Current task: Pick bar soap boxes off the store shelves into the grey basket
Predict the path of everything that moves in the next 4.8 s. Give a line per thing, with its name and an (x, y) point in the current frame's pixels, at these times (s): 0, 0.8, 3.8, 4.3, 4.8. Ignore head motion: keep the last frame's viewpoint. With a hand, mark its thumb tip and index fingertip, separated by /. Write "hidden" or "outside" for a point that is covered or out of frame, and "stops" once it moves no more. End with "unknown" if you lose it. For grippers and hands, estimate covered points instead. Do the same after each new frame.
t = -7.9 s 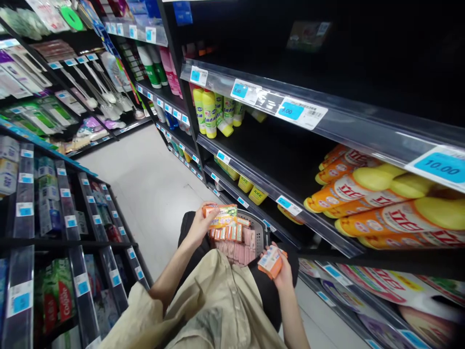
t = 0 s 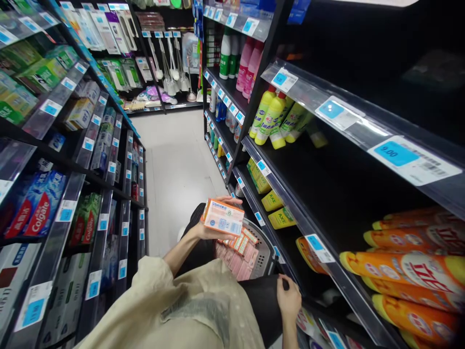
orange and yellow soap packs: (220, 224) (234, 218) hidden hidden hidden
left hand: (233, 243)/(235, 202) (235, 233)/(237, 206) unknown

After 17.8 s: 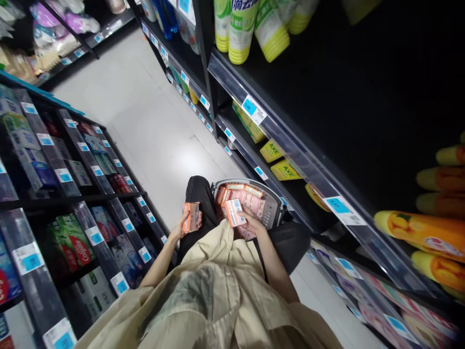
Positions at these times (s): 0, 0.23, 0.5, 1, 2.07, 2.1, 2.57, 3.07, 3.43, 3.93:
orange and yellow soap packs: (191, 217) (201, 219) (214, 228) hidden hidden hidden hidden hidden hidden hidden
orange and white soap packs: (234, 212) (235, 226) (250, 258) hidden hidden hidden hidden hidden hidden hidden
left hand: (189, 210)/(200, 204) (209, 219)/(206, 201) (219, 239)/(218, 214) unknown
right hand: (236, 214)/(235, 207) (238, 220)/(229, 217) (254, 251)/(243, 251) unknown

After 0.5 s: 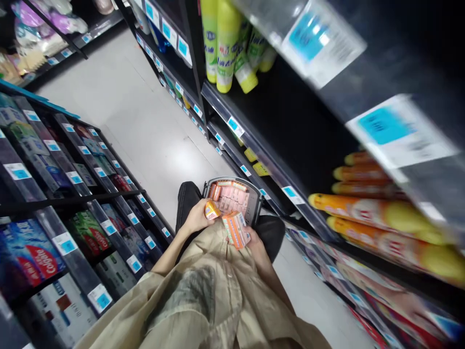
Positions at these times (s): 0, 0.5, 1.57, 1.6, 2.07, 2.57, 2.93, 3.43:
orange and yellow soap packs: (211, 210) (230, 238) outside outside outside hidden hidden outside
orange and white soap packs: (237, 230) (304, 309) hidden hidden hidden hidden hidden hidden
left hand: (215, 218)/(214, 201) (233, 237)/(214, 186) unknown
right hand: (239, 224)/(233, 226) (330, 332)/(301, 269) unknown

